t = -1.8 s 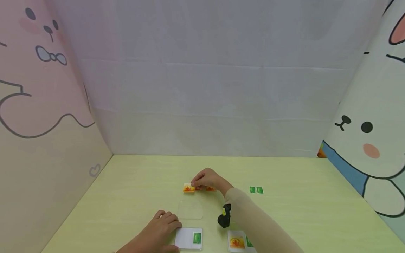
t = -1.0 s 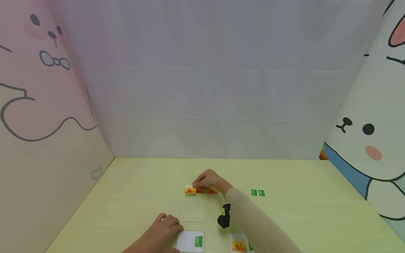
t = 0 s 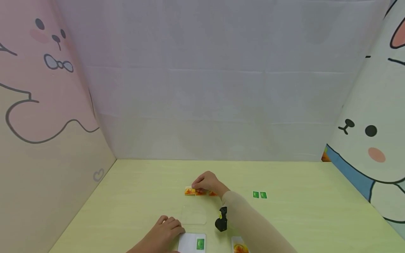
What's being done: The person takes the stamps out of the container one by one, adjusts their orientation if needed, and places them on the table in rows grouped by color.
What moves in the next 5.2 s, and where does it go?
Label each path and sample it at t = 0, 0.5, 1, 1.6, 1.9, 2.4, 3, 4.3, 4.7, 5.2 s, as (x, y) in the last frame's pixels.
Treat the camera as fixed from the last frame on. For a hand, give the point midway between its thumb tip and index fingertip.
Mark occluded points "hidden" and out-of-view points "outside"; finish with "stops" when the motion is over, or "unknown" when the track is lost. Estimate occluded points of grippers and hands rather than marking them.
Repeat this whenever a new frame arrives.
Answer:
right hand: (191, 187) (190, 188) (191, 188) (190, 190) (191, 189) (190, 189) (190, 190) (196, 206) (196, 211) (194, 223)

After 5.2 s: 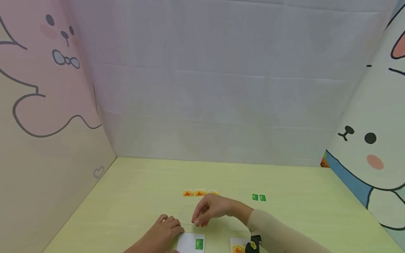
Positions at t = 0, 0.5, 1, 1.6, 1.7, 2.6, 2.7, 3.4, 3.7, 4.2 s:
right hand: (194, 222) (196, 228) (199, 230) (200, 232) (200, 233) (199, 238) stops

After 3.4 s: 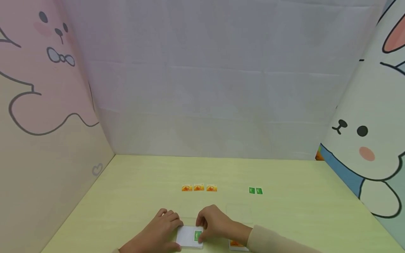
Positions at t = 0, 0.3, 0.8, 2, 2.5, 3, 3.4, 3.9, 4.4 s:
right hand: (197, 235) (197, 234) (197, 233) (198, 233) (198, 229) stops

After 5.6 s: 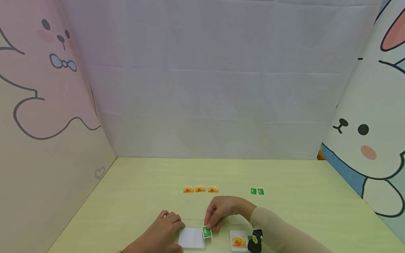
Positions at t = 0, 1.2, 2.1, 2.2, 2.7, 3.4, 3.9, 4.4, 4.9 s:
green stamp: (207, 232) (211, 225) (214, 221) (214, 220) (215, 220) (217, 217) (219, 216) (220, 215) (222, 216)
right hand: (206, 226) (211, 221) (214, 217) (214, 216) (215, 216) (217, 213) (219, 213) stops

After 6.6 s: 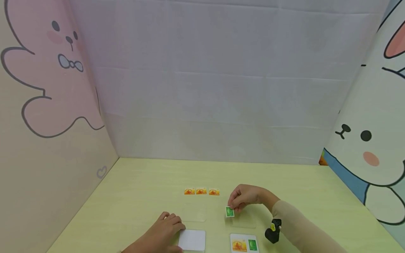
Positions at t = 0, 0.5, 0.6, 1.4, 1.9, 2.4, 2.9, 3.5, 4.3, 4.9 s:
green stamp: (230, 212) (231, 209) (232, 209) (233, 208) (235, 207) (237, 206) (240, 205) (241, 203) (242, 200) (243, 198)
right hand: (229, 208) (231, 206) (231, 206) (233, 204) (235, 203) (237, 203) (240, 202) (242, 200) (243, 197) (243, 195)

